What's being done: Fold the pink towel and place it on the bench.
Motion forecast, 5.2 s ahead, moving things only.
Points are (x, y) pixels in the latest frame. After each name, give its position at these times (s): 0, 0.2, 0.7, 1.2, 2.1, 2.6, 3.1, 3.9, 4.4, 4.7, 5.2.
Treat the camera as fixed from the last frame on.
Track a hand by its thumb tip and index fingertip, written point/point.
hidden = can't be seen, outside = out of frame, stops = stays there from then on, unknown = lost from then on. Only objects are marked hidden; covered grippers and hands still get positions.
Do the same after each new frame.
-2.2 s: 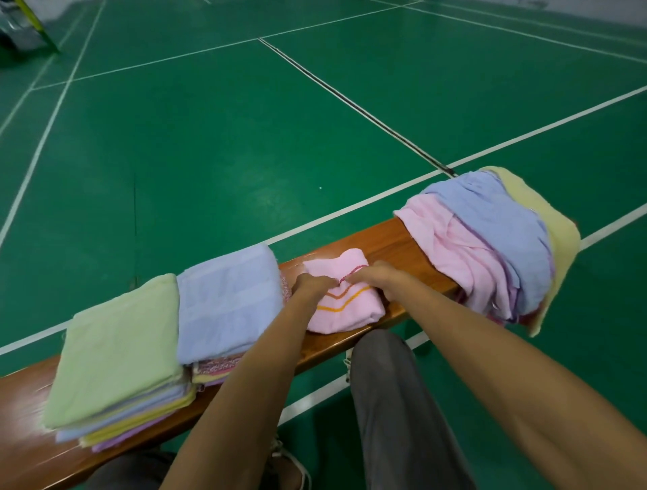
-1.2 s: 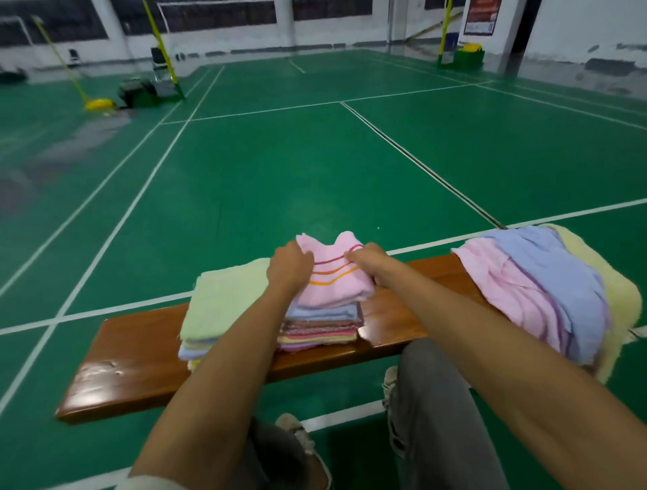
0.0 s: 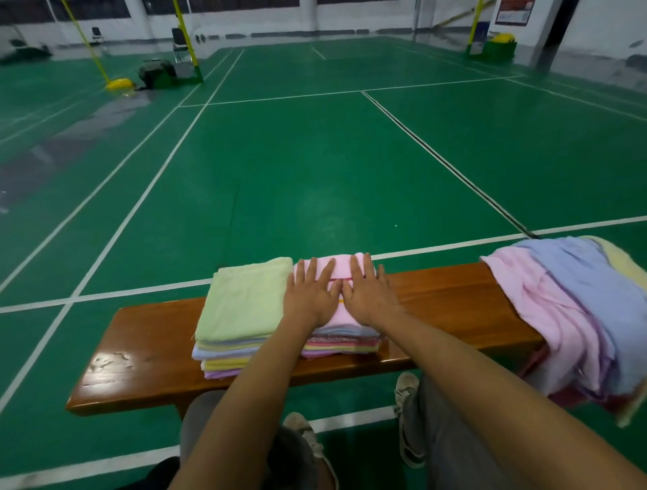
plain pink towel: (551, 313) (551, 313) (551, 313) (551, 313) (542, 288) (556, 298) (518, 291) (518, 268) (492, 275) (496, 272) (498, 270)
left hand: (339, 279)/(329, 257) (338, 280)/(329, 259) (352, 268)/(340, 258) (463, 259)/(457, 243) (533, 303)/(531, 302) (509, 252)/(507, 257) (517, 225)/(512, 244) (471, 209)/(454, 218) (433, 191)/(429, 206) (449, 198)/(438, 204) (418, 216)/(409, 220)
right hand: (342, 281)/(354, 256) (341, 282)/(352, 258) (359, 268)/(365, 250) (466, 269)/(470, 242) (544, 306)/(548, 302) (578, 248)/(571, 251) (538, 216)/(512, 241) (592, 174)/(531, 197) (588, 191)/(532, 204) (551, 184)/(525, 192) (566, 191)/(553, 200)

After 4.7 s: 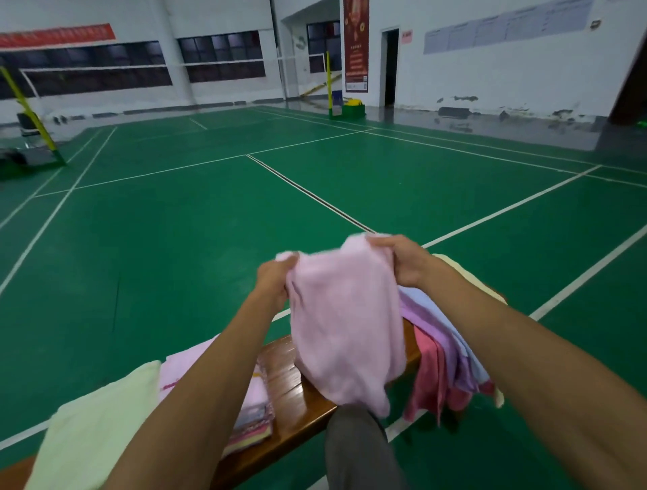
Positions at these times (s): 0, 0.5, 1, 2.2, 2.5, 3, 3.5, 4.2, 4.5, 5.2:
plain pink towel: (346, 321) (352, 316) (339, 292) (338, 286) (334, 277) (330, 270) (327, 282) (335, 285) (337, 295) (344, 339)
left hand: (301, 260)/(296, 266) (282, 281)/(277, 285) (286, 259)/(276, 261) (254, 238)/(256, 240) (242, 226)/(251, 221) (236, 226)/(242, 222) (249, 240)/(244, 244) (253, 239)/(253, 252) (258, 232)/(264, 239) (275, 315)/(270, 323)
right hand: (364, 237)/(353, 244) (382, 237)/(379, 244) (394, 211)/(394, 230) (414, 225)/(410, 230) (417, 215)/(403, 207) (412, 213)/(407, 211) (405, 223)/(406, 220) (398, 219)/(400, 228) (409, 216)/(402, 221) (408, 290)/(405, 292)

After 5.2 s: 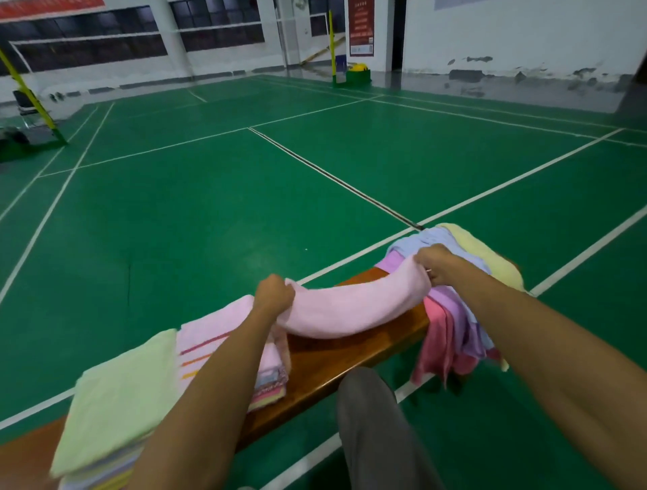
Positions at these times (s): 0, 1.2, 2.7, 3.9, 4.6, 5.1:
plain pink towel: (354, 306) (354, 321) (338, 323) (181, 333) (131, 388) (124, 400)
left hand: (285, 285)/(280, 292) (356, 323)/(347, 302) (327, 312)/(307, 318) (146, 319)/(145, 320) (89, 391)/(83, 390) (125, 383)/(122, 358)
right hand: (418, 258)/(415, 260) (387, 303)/(409, 295) (344, 309)/(361, 309) (184, 317)/(212, 310) (149, 374)/(168, 350) (133, 385)/(143, 350)

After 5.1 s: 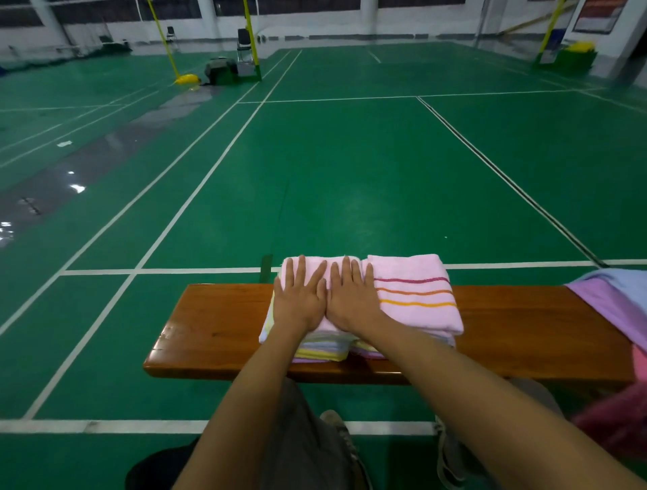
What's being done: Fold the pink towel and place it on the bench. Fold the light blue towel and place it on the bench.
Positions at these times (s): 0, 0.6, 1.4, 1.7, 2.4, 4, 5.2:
plain pink towel: (315, 293) (322, 278) stops
light blue towel: (627, 291) (627, 291) (627, 291) (627, 291) outside outside (601, 293)
left hand: (323, 281)/(321, 260) (334, 266)/(327, 256) (521, 261)/(513, 249) (585, 280)/(573, 266) outside (638, 217)/outside (580, 217)/(559, 230)
right hand: (326, 285)/(335, 261) (344, 274)/(341, 266) (526, 276)/(523, 249) (582, 291)/(581, 267) (642, 334)/outside (646, 224)/(610, 237) (604, 187)/(582, 196)

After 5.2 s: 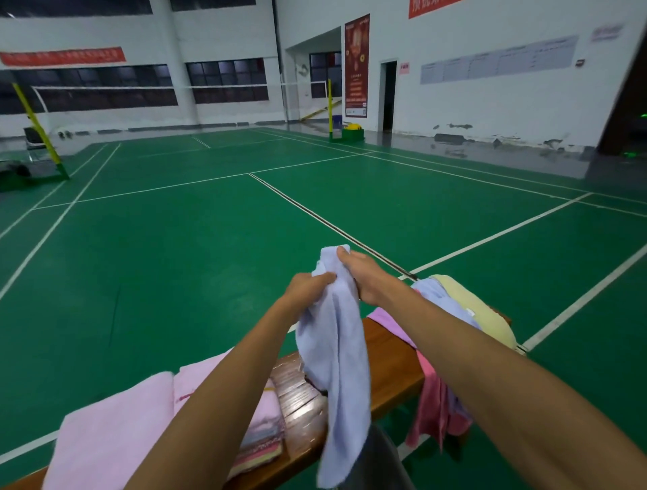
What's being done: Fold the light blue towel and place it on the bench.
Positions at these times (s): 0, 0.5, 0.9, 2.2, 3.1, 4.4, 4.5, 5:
light blue towel: (336, 349) (332, 298) (335, 314) (355, 306) (355, 312) (361, 304) (363, 302) (362, 298)
left hand: (332, 275)/(327, 288) (280, 253)/(285, 287) (274, 252)/(280, 271) (274, 255)/(276, 253) (277, 261)/(285, 248) (270, 259)/(274, 259) (273, 258)/(281, 257) (281, 235)/(281, 253)
right hand: (337, 250)/(333, 257) (361, 220)/(350, 237) (370, 228)/(365, 246) (408, 226)/(408, 226) (409, 239)/(412, 240) (422, 243)/(430, 249) (417, 244)/(431, 247) (428, 245)/(422, 252)

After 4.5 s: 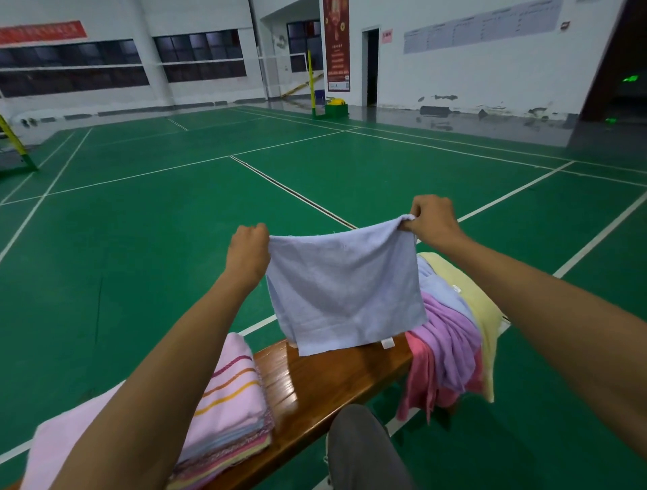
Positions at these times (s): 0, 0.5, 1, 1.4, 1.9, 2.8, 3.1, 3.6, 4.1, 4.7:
light blue towel: (346, 288) (344, 284) (347, 292) (341, 287) (333, 289) (350, 364) (347, 362) (346, 364) (344, 366) (332, 359)
left hand: (250, 246)/(259, 245) (257, 221)/(258, 241) (266, 223)/(265, 241) (251, 232)/(250, 251) (242, 225)/(246, 242) (271, 340)/(271, 347) (263, 343)/(265, 346) (280, 350)/(277, 344) (352, 370)/(336, 342) (333, 336)/(338, 342)
right hand: (401, 223)/(416, 226) (412, 223)/(406, 232) (422, 237)/(414, 237) (404, 219)/(407, 226) (394, 207)/(400, 215) (403, 305)/(412, 312) (394, 299)/(401, 310) (384, 318)/(396, 330) (376, 341)/(393, 326) (342, 328)/(344, 318)

